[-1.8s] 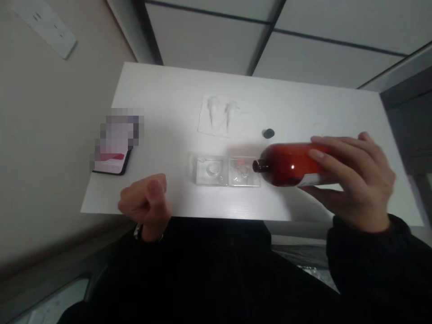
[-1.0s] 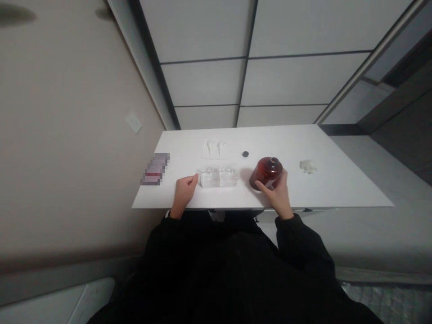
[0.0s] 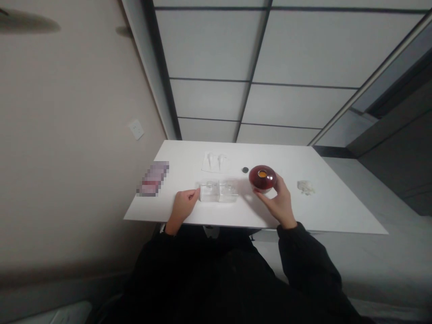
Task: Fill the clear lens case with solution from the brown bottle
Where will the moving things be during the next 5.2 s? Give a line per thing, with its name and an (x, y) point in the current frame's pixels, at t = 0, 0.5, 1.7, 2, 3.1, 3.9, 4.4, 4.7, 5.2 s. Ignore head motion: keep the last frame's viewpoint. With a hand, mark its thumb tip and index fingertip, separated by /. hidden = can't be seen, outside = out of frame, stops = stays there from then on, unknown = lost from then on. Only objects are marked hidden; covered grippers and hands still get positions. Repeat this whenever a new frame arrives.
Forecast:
brown bottle: (263, 179) (228, 166) (218, 162) (218, 162) (217, 161) (220, 165) (239, 170) stops
right hand: (254, 191)/(267, 173) (235, 170)/(229, 154) (225, 163)/(212, 158) (225, 161)/(212, 158) (224, 160)/(211, 159) (228, 167)/(219, 153) (239, 175)/(242, 158) (242, 175)/(242, 160) (246, 171)/(242, 158)

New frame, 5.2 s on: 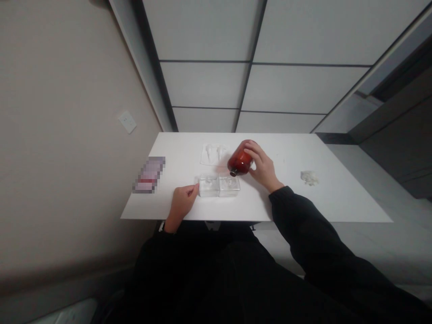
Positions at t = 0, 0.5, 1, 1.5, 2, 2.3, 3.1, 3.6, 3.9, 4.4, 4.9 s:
brown bottle: (241, 158) (243, 157) (244, 156) (244, 155) (243, 154) (244, 154) (244, 153) (244, 153) (240, 157) (224, 154) (219, 154)
right hand: (247, 162)/(243, 150) (251, 160)/(244, 150) (252, 158)/(243, 151) (250, 158)/(242, 152) (252, 157)/(242, 152) (252, 156)/(242, 152) (251, 156)/(240, 152) (251, 156)/(240, 153) (250, 158)/(240, 149) (233, 153)/(220, 146) (225, 154)/(213, 150)

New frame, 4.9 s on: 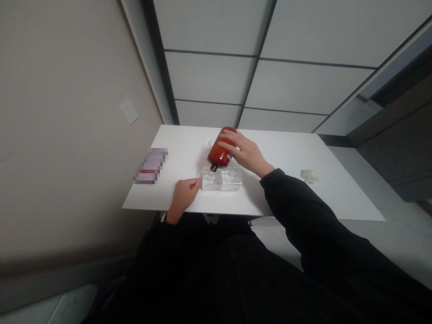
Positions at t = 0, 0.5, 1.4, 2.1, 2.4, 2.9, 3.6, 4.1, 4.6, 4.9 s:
brown bottle: (223, 148) (222, 146) (221, 146) (221, 146) (221, 145) (222, 147) (247, 149) stops
right hand: (229, 148)/(217, 144) (229, 148)/(215, 145) (230, 148)/(213, 146) (231, 148)/(211, 149) (231, 147)/(211, 151) (232, 148)/(213, 148) (257, 152)/(247, 141) (255, 151)/(244, 146) (257, 151)/(242, 148) (257, 151)/(239, 148)

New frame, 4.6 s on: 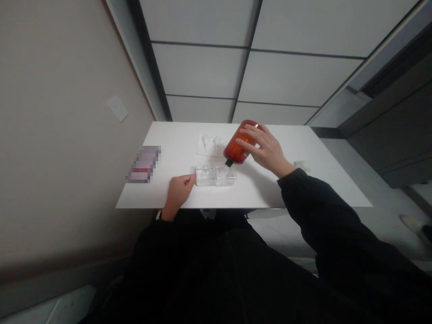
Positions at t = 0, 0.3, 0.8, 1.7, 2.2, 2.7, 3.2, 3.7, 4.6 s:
brown bottle: (242, 141) (241, 141) (240, 142) (236, 144) (234, 144) (232, 145) (230, 147) (254, 146) (275, 158)
left hand: (195, 175)/(184, 186) (195, 175)/(184, 187) (195, 175)/(184, 187) (195, 176)/(185, 187) (195, 175)/(185, 187) (195, 176)/(185, 188) (195, 176)/(185, 187) (193, 176)/(183, 187) (193, 172)/(191, 181)
right hand: (250, 145)/(234, 142) (250, 144)/(232, 142) (253, 144)/(231, 148) (248, 144)/(223, 155) (245, 145)/(219, 158) (239, 145)/(217, 158) (231, 148)/(216, 158) (255, 158)/(254, 136) (301, 168)/(305, 157)

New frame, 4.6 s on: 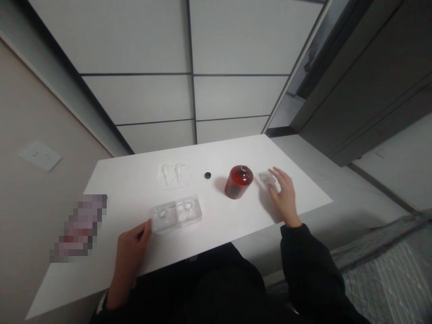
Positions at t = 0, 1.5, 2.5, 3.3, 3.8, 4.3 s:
left hand: (151, 224)/(153, 233) (151, 227)/(142, 244) (168, 177)/(168, 168) (167, 177)/(166, 168) (185, 229)/(183, 206) (183, 231)/(175, 204)
right hand: (266, 184)/(267, 172) (265, 182)/(270, 171) (185, 181)/(173, 175) (182, 178)/(177, 175) (185, 218)/(180, 208) (185, 215)/(182, 210)

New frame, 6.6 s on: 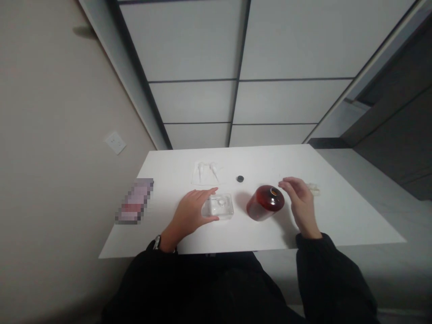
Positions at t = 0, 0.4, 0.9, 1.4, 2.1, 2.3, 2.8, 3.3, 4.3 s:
black bottle cap: (240, 178) (241, 179) (283, 189) (258, 182) (255, 180) (255, 180) (254, 182) stops
white pump head: (200, 168) (200, 168) (200, 168) (200, 168) (200, 168) (200, 168) (200, 168) (200, 168) (188, 159)
left hand: (217, 217)/(217, 191) (212, 206)/(212, 181) (211, 205)/(211, 180) (212, 206)/(212, 181) (213, 206)/(213, 182) (213, 206)/(213, 182) (218, 205)/(218, 181) (193, 167)/(194, 161) (191, 159)/(189, 150)
right hand: (283, 182)/(282, 180) (240, 184)/(235, 177) (287, 195)/(284, 187) (255, 184)/(257, 181) (248, 183)/(254, 174) (252, 183)/(251, 174) (250, 180)/(247, 180) (265, 155)/(265, 167) (253, 160)/(264, 170)

